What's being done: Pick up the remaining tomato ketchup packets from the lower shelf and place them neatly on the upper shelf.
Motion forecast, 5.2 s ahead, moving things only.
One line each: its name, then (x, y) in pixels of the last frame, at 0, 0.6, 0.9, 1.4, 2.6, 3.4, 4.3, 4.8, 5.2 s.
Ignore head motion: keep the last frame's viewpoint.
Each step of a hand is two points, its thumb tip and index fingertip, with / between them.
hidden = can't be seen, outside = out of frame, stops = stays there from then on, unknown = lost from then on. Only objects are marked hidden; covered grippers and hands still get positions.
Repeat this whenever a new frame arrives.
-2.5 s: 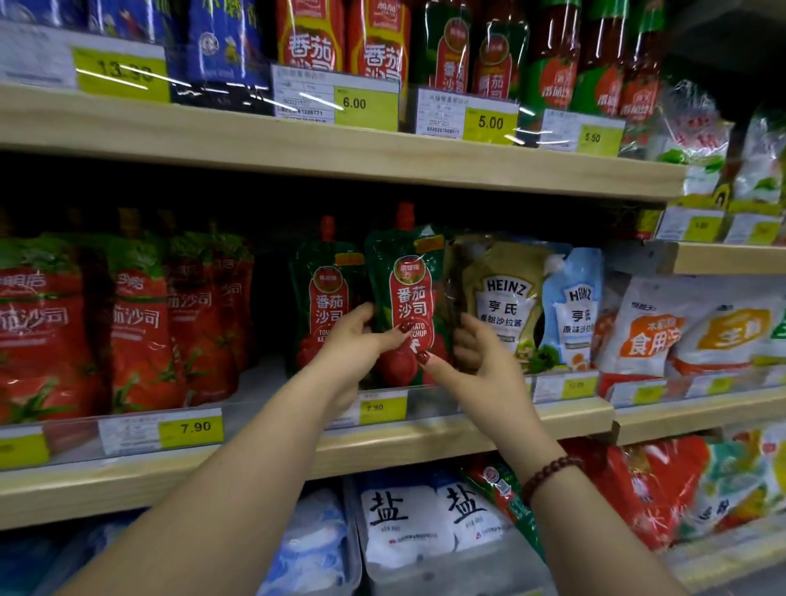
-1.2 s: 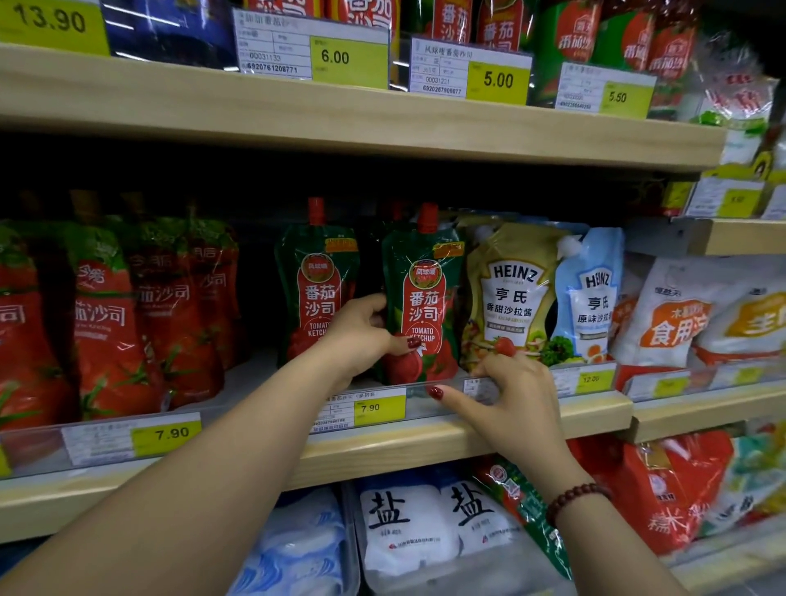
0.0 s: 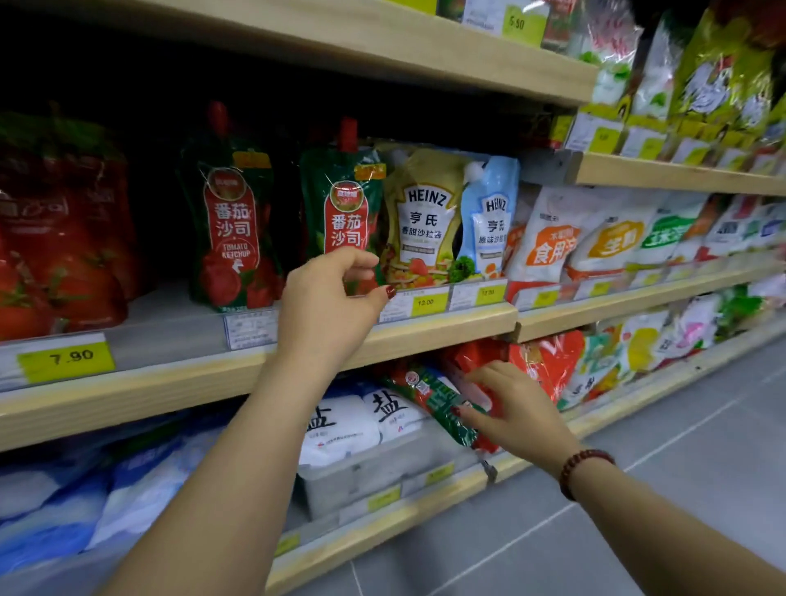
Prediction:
dark green ketchup pouch with red cap: (432, 393) (431, 393) (434, 377) (473, 396) (293, 212) (223, 227) (243, 231) stops
left hand: (387, 286)/(381, 258) (379, 313)/(382, 297) (385, 320)/(386, 296) (462, 415)/(478, 346) (276, 261)/(277, 229) (184, 326)/(191, 318) (45, 247)/(41, 252) outside outside
right hand: (457, 408)/(463, 382) (459, 430)/(452, 413) (468, 385)/(462, 387) (483, 315)/(486, 319) (291, 226)/(294, 211) (226, 240)/(254, 271) (131, 224)/(171, 192) outside outside

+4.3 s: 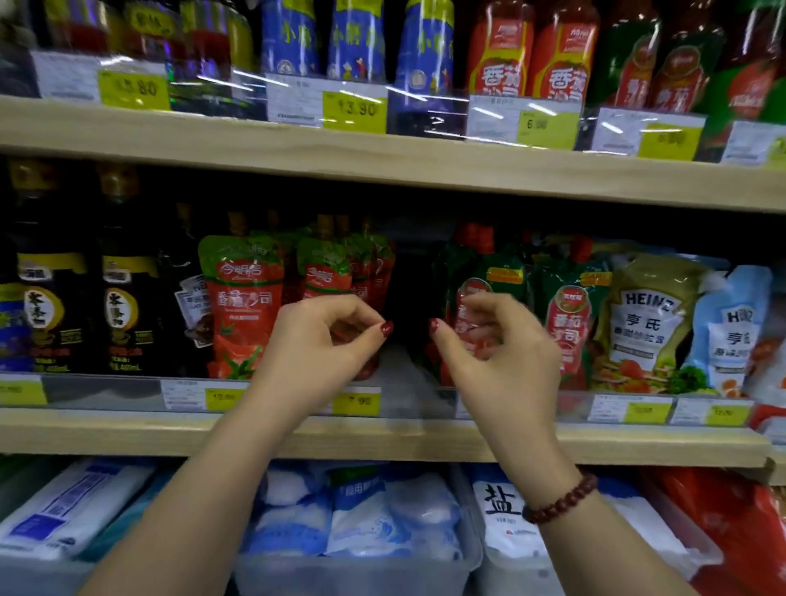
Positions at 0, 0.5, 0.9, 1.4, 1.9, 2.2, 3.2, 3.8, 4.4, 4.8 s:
dark green ketchup pouch with red cap: (484, 310) (484, 310) (484, 310) (484, 310) (484, 310) (484, 310) (484, 310) (477, 320) stops
red ketchup pouch with green top: (325, 283) (325, 283) (325, 283) (322, 307) (338, 308) (341, 308) stops
left hand: (384, 329)/(389, 335) (211, 319)/(205, 292) (236, 333)/(214, 278) (243, 325)/(244, 290) (323, 351)/(297, 292) (330, 355)/(303, 290) (345, 354)/(316, 290) (472, 337)/(440, 291) (459, 352)/(441, 301) (461, 361)/(444, 300)
right hand: (437, 320)/(460, 298) (221, 362)/(257, 300) (211, 348)/(231, 293) (320, 322)/(356, 298) (344, 330)/(337, 312) (356, 333)/(361, 321) (359, 354)/(364, 314) (474, 363)/(510, 323) (475, 351)/(496, 312) (485, 350)/(501, 313)

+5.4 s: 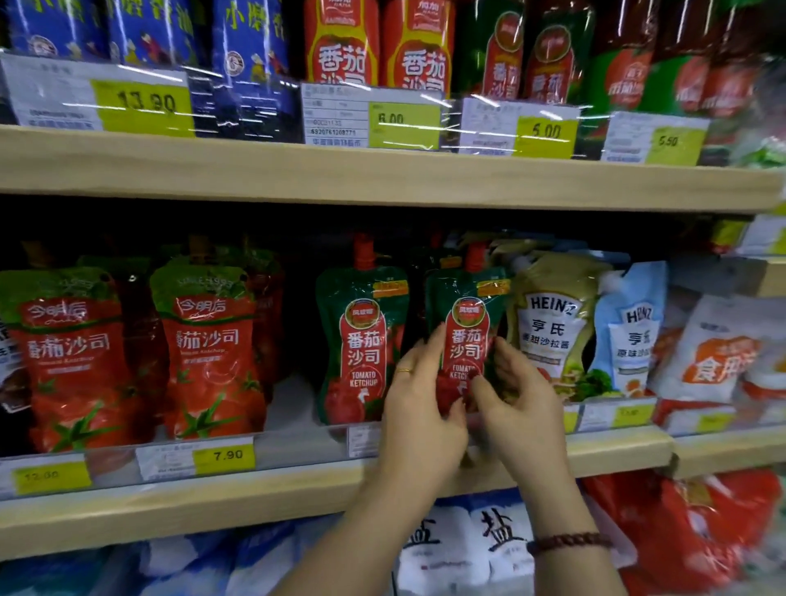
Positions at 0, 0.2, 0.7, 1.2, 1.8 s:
dark green ketchup pouch with red cap: (467, 338) (470, 335) (482, 333) (478, 334) (475, 339)
left hand: (459, 395)/(447, 314) (456, 390)/(445, 311) (461, 391)/(455, 314) (461, 396)/(450, 325) (377, 382)/(327, 315)
right hand: (471, 373)/(488, 331) (477, 376)/(491, 329) (483, 375)/(501, 331) (476, 375)/(497, 331) (372, 379)/(389, 333)

